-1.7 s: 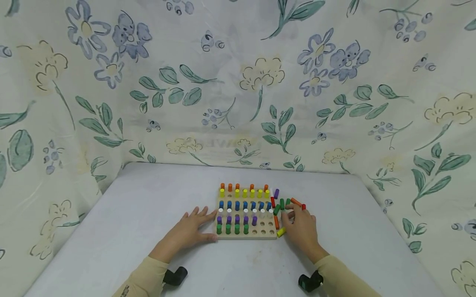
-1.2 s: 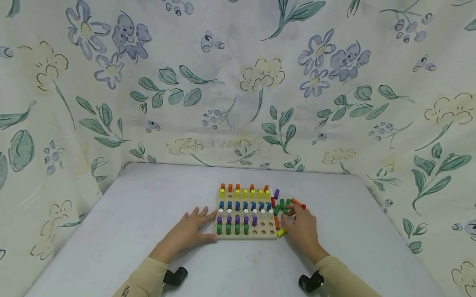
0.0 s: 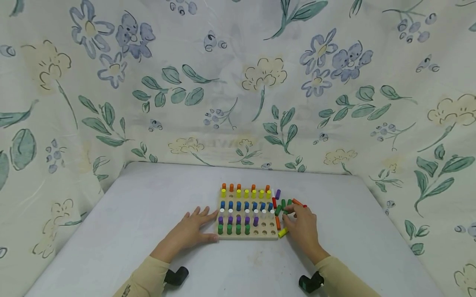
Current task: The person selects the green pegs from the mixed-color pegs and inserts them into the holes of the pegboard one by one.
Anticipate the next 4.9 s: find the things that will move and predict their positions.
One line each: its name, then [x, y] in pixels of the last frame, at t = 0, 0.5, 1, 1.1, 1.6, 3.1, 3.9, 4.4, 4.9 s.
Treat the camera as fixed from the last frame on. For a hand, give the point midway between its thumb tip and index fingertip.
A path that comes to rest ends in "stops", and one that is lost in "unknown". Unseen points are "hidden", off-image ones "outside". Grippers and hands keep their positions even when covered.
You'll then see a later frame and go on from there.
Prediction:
green peg: [289, 210] [287, 210] [284, 212] [283, 212] [280, 214] [265, 227] [258, 229] stops
right hand: [271, 212] [270, 211] [268, 213] [267, 213] [263, 214] [250, 221] [244, 227] [245, 227] [248, 225]

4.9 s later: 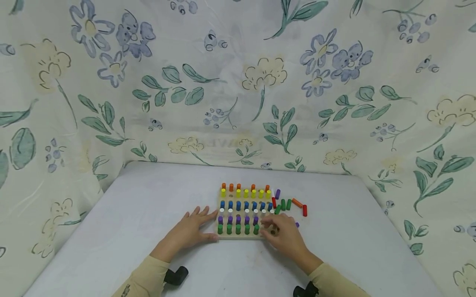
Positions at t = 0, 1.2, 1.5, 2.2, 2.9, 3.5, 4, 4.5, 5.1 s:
right hand: [248, 225] [262, 217] [265, 214] [267, 209] [265, 207] [265, 207] [266, 207] [268, 206] [269, 205]

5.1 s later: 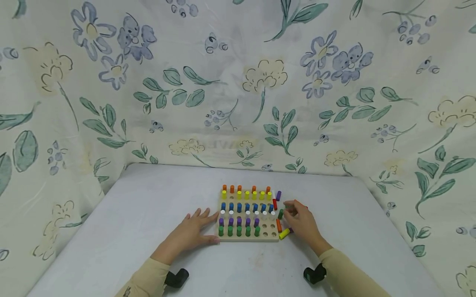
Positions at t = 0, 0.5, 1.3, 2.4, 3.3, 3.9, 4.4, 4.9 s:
green peg: [281, 214] [281, 214] [282, 215] [277, 216] [267, 229] stops
right hand: [270, 207] [267, 210] [268, 210] [262, 215] [254, 223] [252, 227] [254, 224] [260, 221]

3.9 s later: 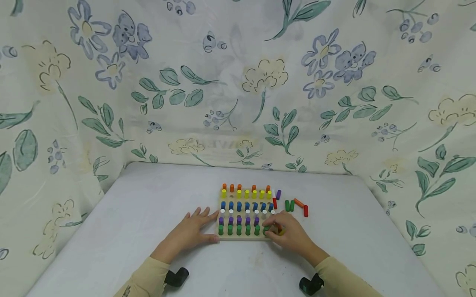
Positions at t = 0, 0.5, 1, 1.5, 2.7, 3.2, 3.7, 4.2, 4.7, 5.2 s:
green peg: [287, 205] [287, 205] [287, 205] [287, 205] [287, 205] [287, 205] [287, 205] [288, 208] [287, 211] [286, 215]
right hand: [251, 227] [254, 224] [260, 222] [268, 217] [276, 210] [276, 206] stops

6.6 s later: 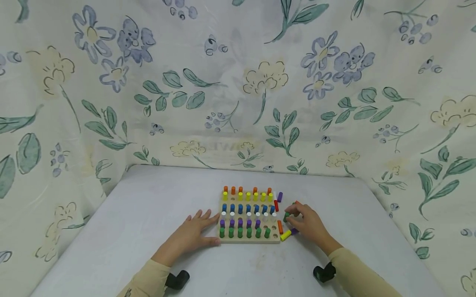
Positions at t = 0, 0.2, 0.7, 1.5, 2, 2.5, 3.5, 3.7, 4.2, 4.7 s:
green peg: [287, 216] [287, 216] [287, 217] [285, 218] [282, 225] [277, 231] stops
right hand: [274, 215] [273, 214] [273, 215] [270, 218] [267, 221] [264, 225] [264, 229] [266, 228] [272, 222] [277, 216]

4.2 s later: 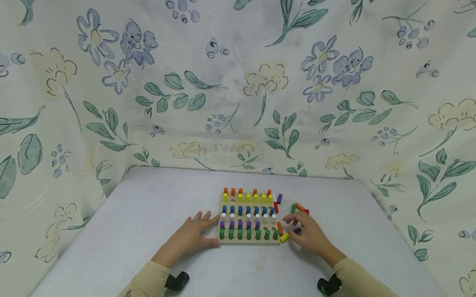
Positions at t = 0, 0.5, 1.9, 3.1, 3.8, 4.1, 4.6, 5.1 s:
green peg: [293, 209] [293, 209] [293, 210] [292, 219] [293, 218] [292, 218] [288, 220] [284, 222]
right hand: [272, 224] [277, 217] [279, 208] [279, 211] [278, 216] [279, 217] [275, 219] [271, 221]

